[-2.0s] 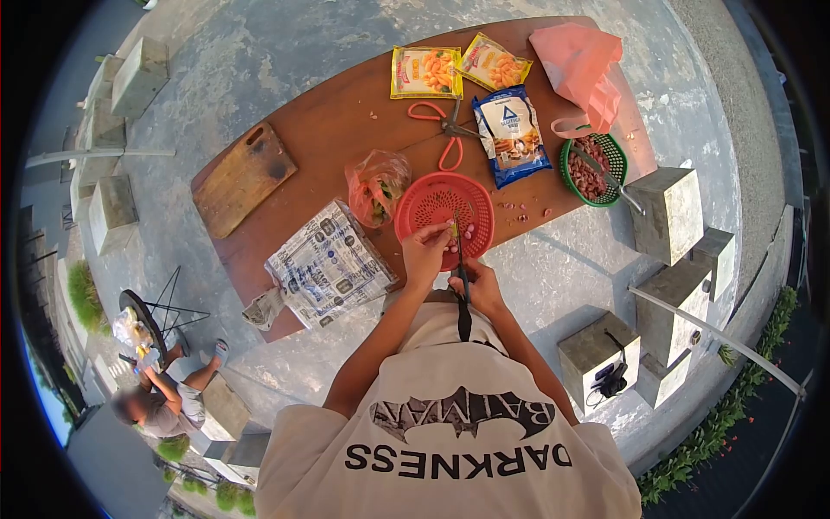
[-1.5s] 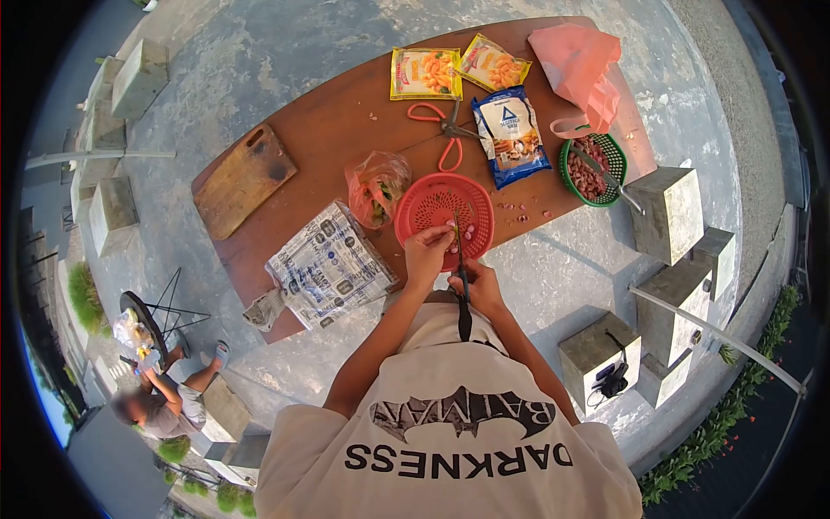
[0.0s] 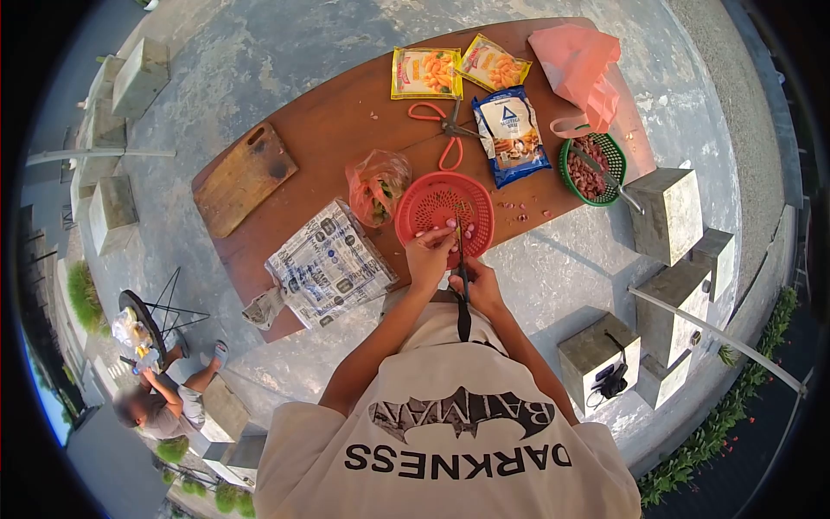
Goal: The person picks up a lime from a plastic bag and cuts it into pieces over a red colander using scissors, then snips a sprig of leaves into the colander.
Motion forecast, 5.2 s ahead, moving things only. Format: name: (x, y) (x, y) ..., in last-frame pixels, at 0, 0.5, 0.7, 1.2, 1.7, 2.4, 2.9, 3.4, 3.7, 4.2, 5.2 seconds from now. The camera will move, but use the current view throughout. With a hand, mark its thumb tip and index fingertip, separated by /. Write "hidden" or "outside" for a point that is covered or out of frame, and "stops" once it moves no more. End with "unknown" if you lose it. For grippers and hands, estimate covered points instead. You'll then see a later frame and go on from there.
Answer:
black-handled scissors: (462, 258) (463, 259) (462, 259) (480, 257) (480, 259) (477, 259) (465, 256) (480, 264) stops
dark green leaf sprig: hidden hidden hidden hidden hidden (374, 217) (389, 214) (460, 237) (469, 240) stops
left hand: (453, 234)/(453, 228) (454, 236)/(453, 230) (454, 236)/(453, 230) (387, 216)/(386, 213) (319, 196)/(314, 192) (366, 223)/(365, 218) (388, 222)/(389, 218) (453, 241)/(455, 236) (463, 248)/(462, 242) stops
right hand: (447, 279)/(456, 272) (448, 279)/(458, 273) (447, 278)/(456, 271) (464, 263)/(469, 265) (465, 262)/(471, 267) (463, 264)/(466, 269) (453, 266)/(458, 265) (470, 277)/(472, 276) (479, 279)/(480, 279) stops

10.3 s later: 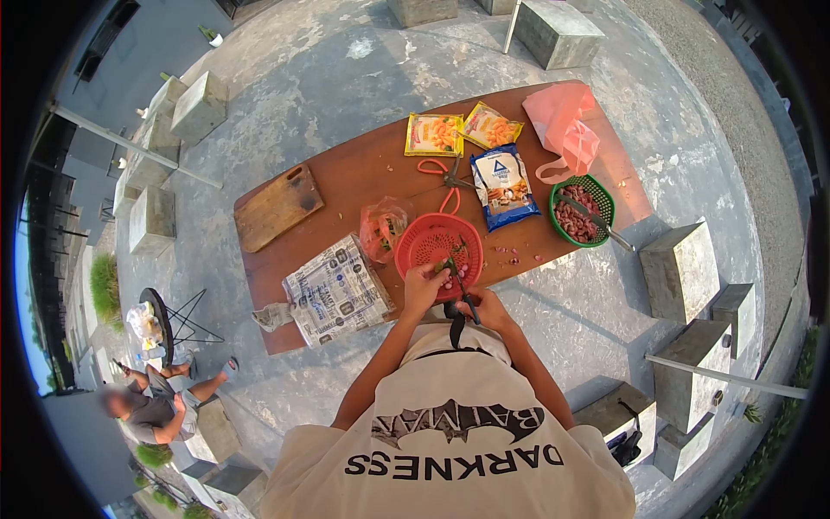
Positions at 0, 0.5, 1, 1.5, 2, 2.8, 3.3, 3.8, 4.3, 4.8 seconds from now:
dark green leaf sprig: (449, 265) (450, 264) (451, 265) (452, 265) (452, 268) (450, 270) (448, 267) (447, 267) (444, 272) (396, 259)
left hand: (447, 271)/(448, 265) (449, 270)/(449, 267) (453, 272)/(452, 268) (450, 270)/(452, 270) (451, 274)/(452, 271) (452, 276)/(451, 273) (450, 274)/(451, 272) (449, 272)/(451, 270) (448, 274)/(448, 274) (401, 260)/(402, 260)

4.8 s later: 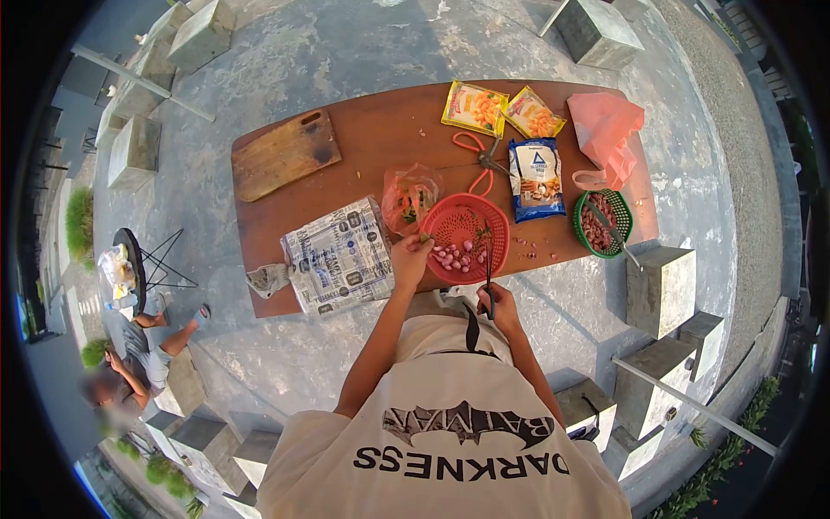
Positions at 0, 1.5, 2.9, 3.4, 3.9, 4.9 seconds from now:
black-handled scissors: (489, 283) (432, 228) (438, 173) (427, 173) (437, 182) (448, 198)
translucent red plastic bag of greens: (411, 199) (393, 194) (392, 188) (389, 188) (392, 186) (400, 200)
left hand: (431, 240)/(431, 239) (394, 232)/(388, 209) (379, 191)/(376, 196) (415, 200)/(412, 201) (396, 177)/(387, 179) (412, 204)/(407, 198)
right hand: (477, 291)/(477, 294) (443, 238)/(441, 227) (427, 182)/(439, 176) (426, 184)/(432, 181) (429, 197)/(439, 190) (440, 213)/(450, 207)

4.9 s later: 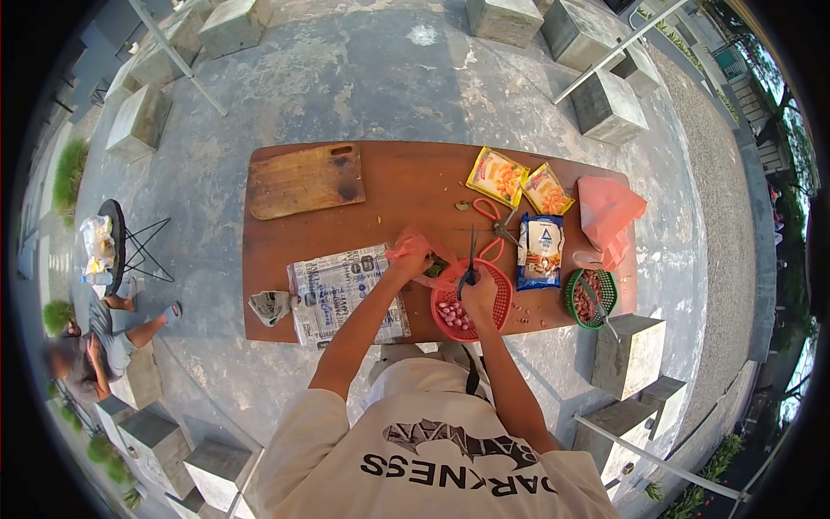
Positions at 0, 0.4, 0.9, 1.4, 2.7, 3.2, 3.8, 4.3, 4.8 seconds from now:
black-handled scissors: (471, 265) (468, 265) (470, 267) (469, 269) (473, 271) (473, 260) (487, 265) (523, 325) hidden
translucent red plastic bag of greens: (420, 256) (419, 255) (421, 255) (419, 253) (417, 256) (413, 259) (428, 218) stops
handful of green leaves: hidden hidden hidden hidden hidden (427, 266) (433, 283) (473, 284) (481, 295)
left hand: (430, 261)/(426, 254) (417, 266)/(411, 262) (428, 262)/(424, 258) (424, 258)/(418, 255) (435, 268)/(441, 264) (427, 255)/(423, 254) (433, 273)/(435, 274) (475, 284)/(473, 281) (482, 295)/(481, 290)
right hand: (462, 277)/(471, 272) (458, 276)/(467, 272) (462, 279)/(471, 273) (459, 280)/(470, 273) (465, 281)/(475, 276) (465, 272)/(472, 267) (471, 267)/(484, 265) (508, 325)/(514, 325) unknown

